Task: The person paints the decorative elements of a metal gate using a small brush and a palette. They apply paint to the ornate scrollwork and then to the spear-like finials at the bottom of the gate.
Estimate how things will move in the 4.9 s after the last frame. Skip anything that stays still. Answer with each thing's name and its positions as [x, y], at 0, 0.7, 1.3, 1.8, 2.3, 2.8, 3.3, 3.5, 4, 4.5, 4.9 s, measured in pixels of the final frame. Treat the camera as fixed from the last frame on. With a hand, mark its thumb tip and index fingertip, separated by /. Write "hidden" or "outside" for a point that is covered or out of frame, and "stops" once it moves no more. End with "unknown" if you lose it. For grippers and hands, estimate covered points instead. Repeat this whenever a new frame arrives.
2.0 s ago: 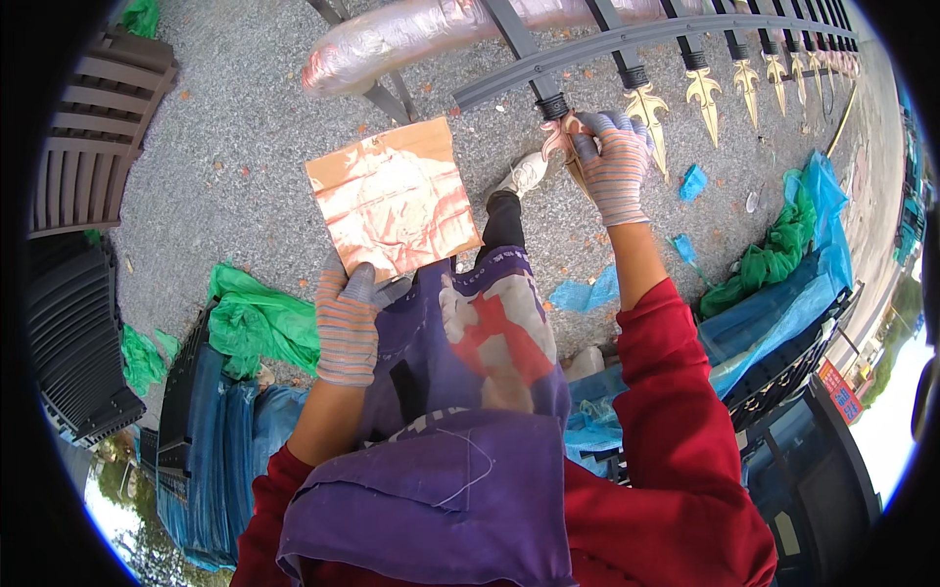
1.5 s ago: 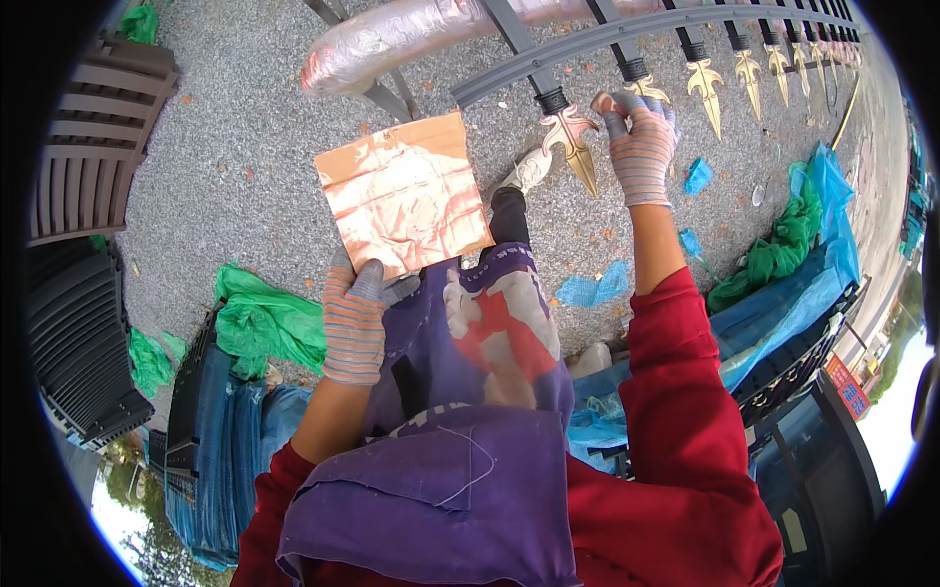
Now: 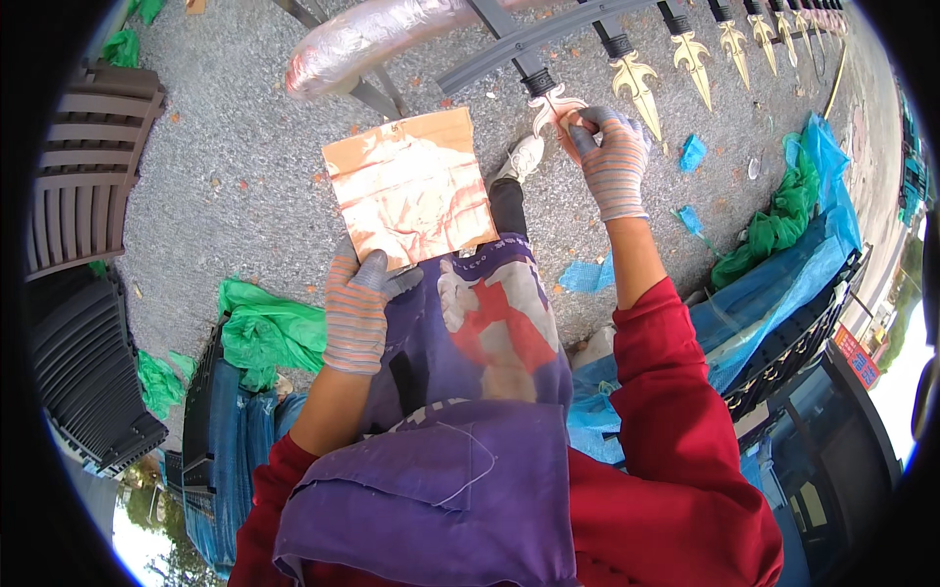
copper-painted cardboard palette: [410, 188] [400, 187] [396, 183] [398, 179] [407, 173] [406, 172] [422, 156] [431, 123] [576, 124] [606, 117] [490, 113]
small paint-soaked sponge applicator: [573, 120] [606, 183] [538, 165] [578, 143] [581, 128] [617, 195] [614, 215] [584, 173] [649, 150] [650, 131] [649, 87]
left hand: [375, 258]/[375, 239] [375, 257]/[370, 233] [368, 256]/[366, 233] [370, 257]/[368, 237] [373, 253]/[369, 230] [380, 252]/[375, 231] [395, 238]/[383, 212] [412, 211]/[395, 189] [553, 190]/[547, 167] [583, 182]/[577, 164] [484, 192]/[476, 179]
right hand: [580, 138]/[589, 133] [606, 186]/[616, 175] [542, 164]/[551, 152] [569, 156]/[577, 146] [585, 136]/[590, 129] [608, 192]/[618, 187] [605, 215]/[614, 208] [592, 188]/[602, 173] [658, 167]/[672, 144] [654, 152]/[654, 130] [652, 97]/[657, 84]

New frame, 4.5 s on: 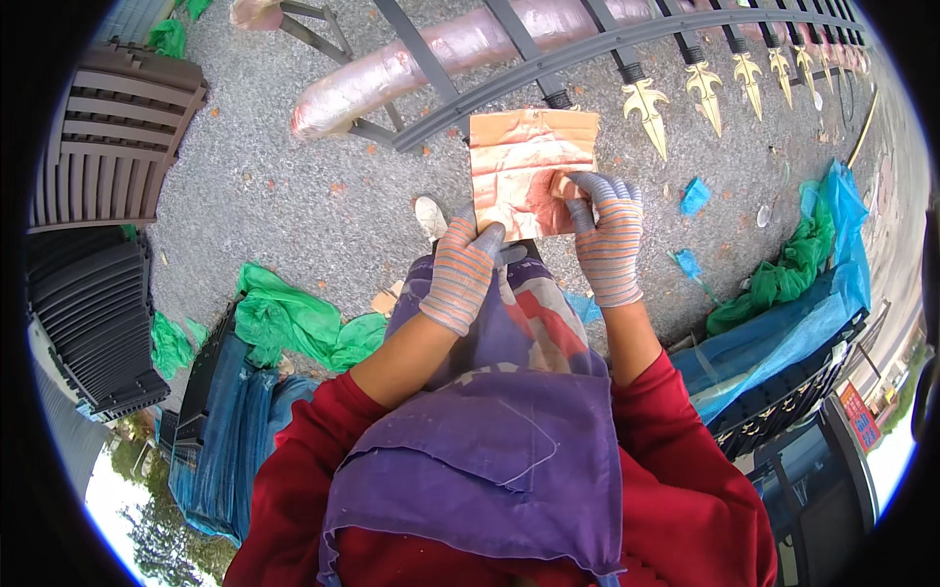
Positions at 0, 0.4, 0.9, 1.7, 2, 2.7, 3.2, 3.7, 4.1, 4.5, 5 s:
copper-painted cardboard palette: [532, 172] [434, 165] [428, 171] [429, 171] [431, 170] [439, 167] [444, 166] [447, 168] [453, 168] stops
small paint-soaked sponge applicator: [566, 186] [594, 139] [575, 134] [563, 133] [595, 127] [586, 115] [560, 127] [579, 125] [564, 118] [565, 113] [615, 133]
left hand: [499, 230]/[502, 213] [420, 231]/[418, 219] [415, 235]/[411, 228] [414, 236]/[411, 231] [419, 236]/[415, 229] [426, 234]/[416, 228] [433, 232]/[421, 230] [432, 232]/[428, 223] [436, 235]/[429, 223] stops
right hand: [569, 205]/[568, 186] [596, 149]/[603, 136] [582, 143]/[578, 131] [569, 139]/[568, 126] [591, 133]/[593, 124] [589, 123]/[593, 116] [569, 133]/[573, 124] [581, 133]/[582, 126] [573, 112]/[578, 107] [576, 114]/[579, 109] [610, 137]/[612, 130]

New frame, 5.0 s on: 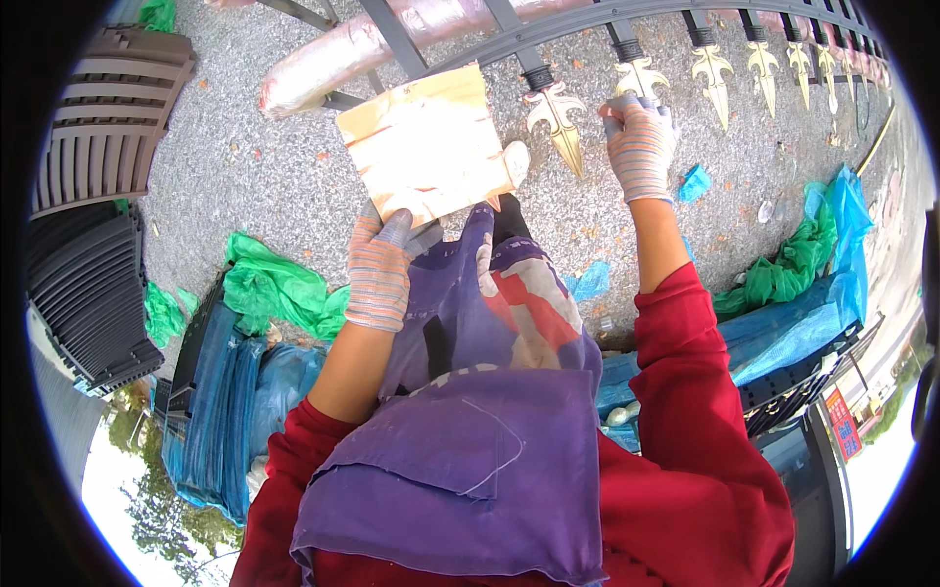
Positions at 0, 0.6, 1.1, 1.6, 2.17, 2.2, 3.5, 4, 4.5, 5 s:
copper-painted cardboard palette: [425, 145] [421, 148] [424, 146] [495, 119] [629, 146] [630, 152] [624, 173] [625, 169] [646, 179] [638, 183]
small paint-soaked sponge applicator: [607, 112] [583, 89] [547, 99] [583, 196] [635, 221] [637, 225] [626, 246] [629, 244] [641, 253] [632, 258]
left hand: [403, 216]/[400, 201] [401, 216]/[398, 197] [404, 217]/[399, 200] [453, 172]/[455, 155] [494, 114]/[501, 88] [499, 110]/[509, 85] [509, 97]/[551, 80] [515, 106]/[551, 90] [486, 78]/[518, 64] [461, 118]/[489, 90]
right hand: [601, 116]/[603, 108] [579, 83]/[588, 85] [552, 93]/[564, 91] [600, 191]/[588, 174] [648, 230]/[646, 218] [648, 233]/[646, 222] [633, 255]/[636, 241] [638, 252]/[639, 240] [649, 263]/[651, 250] [643, 268]/[642, 252]

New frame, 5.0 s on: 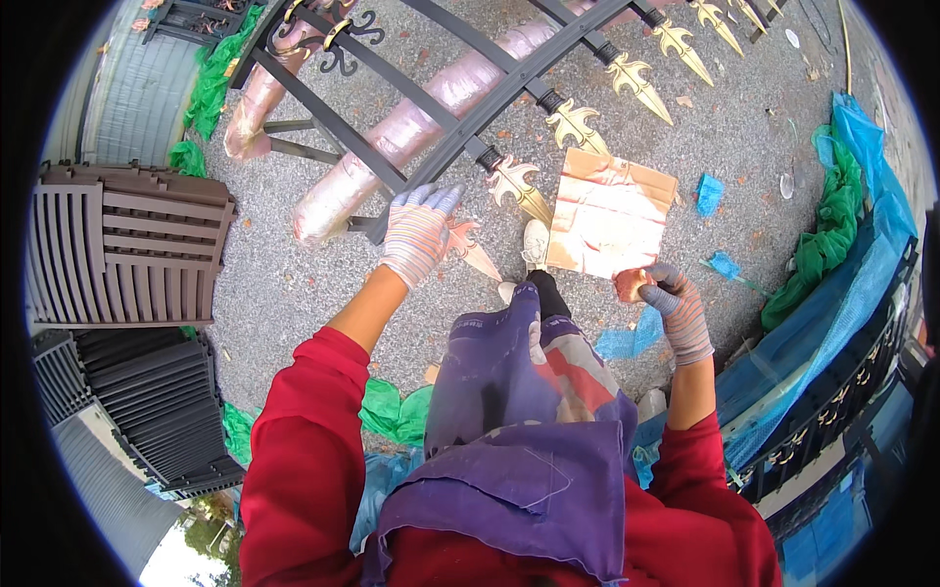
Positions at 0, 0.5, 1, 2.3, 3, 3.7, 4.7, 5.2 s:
copper-painted cardboard palette: [611, 214] [575, 233] [611, 92] [643, 78] [640, 80] [639, 71] [497, 221] [415, 282]
small paint-soaked sponge applicator: [632, 285] [604, 297] [622, 181] [655, 148] [653, 150] [656, 146] [523, 241] [548, 181]
left hand: [446, 214]/[460, 184] [430, 220]/[432, 221] [527, 242]/[526, 218] [521, 168]/[500, 177] [506, 174]/[498, 179] [486, 200]/[476, 195] [476, 290]/[480, 273] [415, 329]/[423, 325]
right hand: [643, 290]/[641, 276] [615, 304]/[614, 284] [638, 194]/[633, 178] [664, 157]/[668, 145] [664, 160]/[669, 149] [669, 156]/[673, 144] [541, 241]/[538, 223] [554, 187]/[561, 179]

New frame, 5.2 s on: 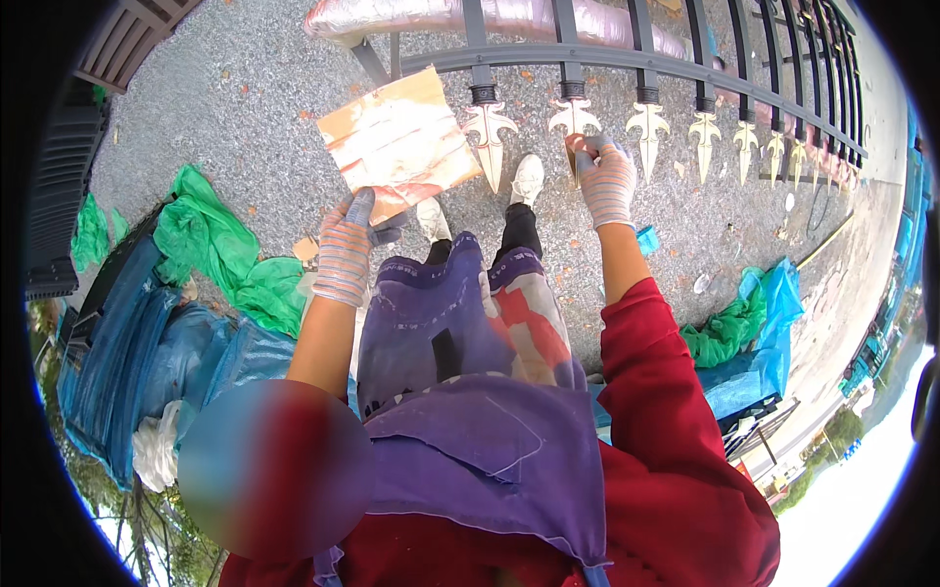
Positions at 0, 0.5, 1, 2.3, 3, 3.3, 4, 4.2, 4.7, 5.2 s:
copper-painted cardboard palette: [398, 144] [393, 157] [392, 163] [397, 151] [404, 144] [407, 142] [413, 138] [417, 131] [452, 87] [484, 105]
small paint-soaked sponge applicator: [577, 145] [573, 185] [597, 185] [564, 118] [597, 129] [570, 157] [576, 151] [598, 198] [628, 188] [635, 150]
left hand: [368, 193]/[371, 194] [364, 207]/[368, 207] [361, 210]/[366, 211] [362, 203]/[368, 204] [371, 193]/[374, 196] [372, 190]/[374, 191] [375, 185]/[379, 189] [379, 177]/[380, 182] [419, 136]/[420, 142] [456, 163]/[454, 163]
right hand: [579, 154]/[589, 152] [575, 183]/[580, 180] [595, 179]/[602, 178] [562, 133]/[571, 129] [595, 142]/[602, 138] [569, 161]/[576, 161] [577, 155]/[587, 160] [592, 197]/[601, 197] [626, 195]/[635, 193] [639, 155]/[644, 157]

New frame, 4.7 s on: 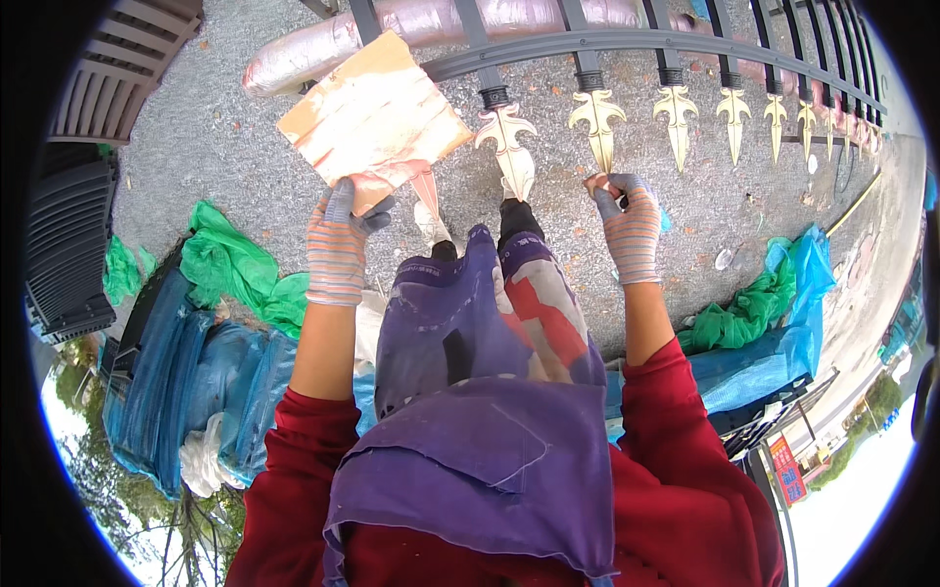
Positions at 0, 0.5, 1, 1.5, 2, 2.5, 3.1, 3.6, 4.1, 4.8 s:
copper-painted cardboard palette: [374, 123] [406, 136] [406, 163] [408, 161] [416, 157] [419, 154] [415, 156] [414, 157] [417, 155] [420, 152]
small paint-soaked sponge applicator: [596, 183] [602, 139] [603, 127] [614, 128] [604, 111] [570, 134] [578, 104] [606, 103] [607, 104] [617, 115]
left hand: [347, 183]/[358, 181] [382, 202]/[390, 197] [379, 228]/[388, 220] [388, 226]/[400, 219] [393, 219]/[403, 215] [396, 220]/[406, 219] [392, 229]/[397, 219] [393, 225]/[401, 219] stops
right hand: [594, 192]/[604, 188] [607, 145]/[614, 145] [602, 141]/[611, 140] [617, 126]/[624, 122] [604, 117]/[605, 112] [578, 139]/[580, 128] [581, 114]/[589, 107] [611, 110]/[614, 102] [617, 110]/[623, 102] [628, 123]/[636, 116]

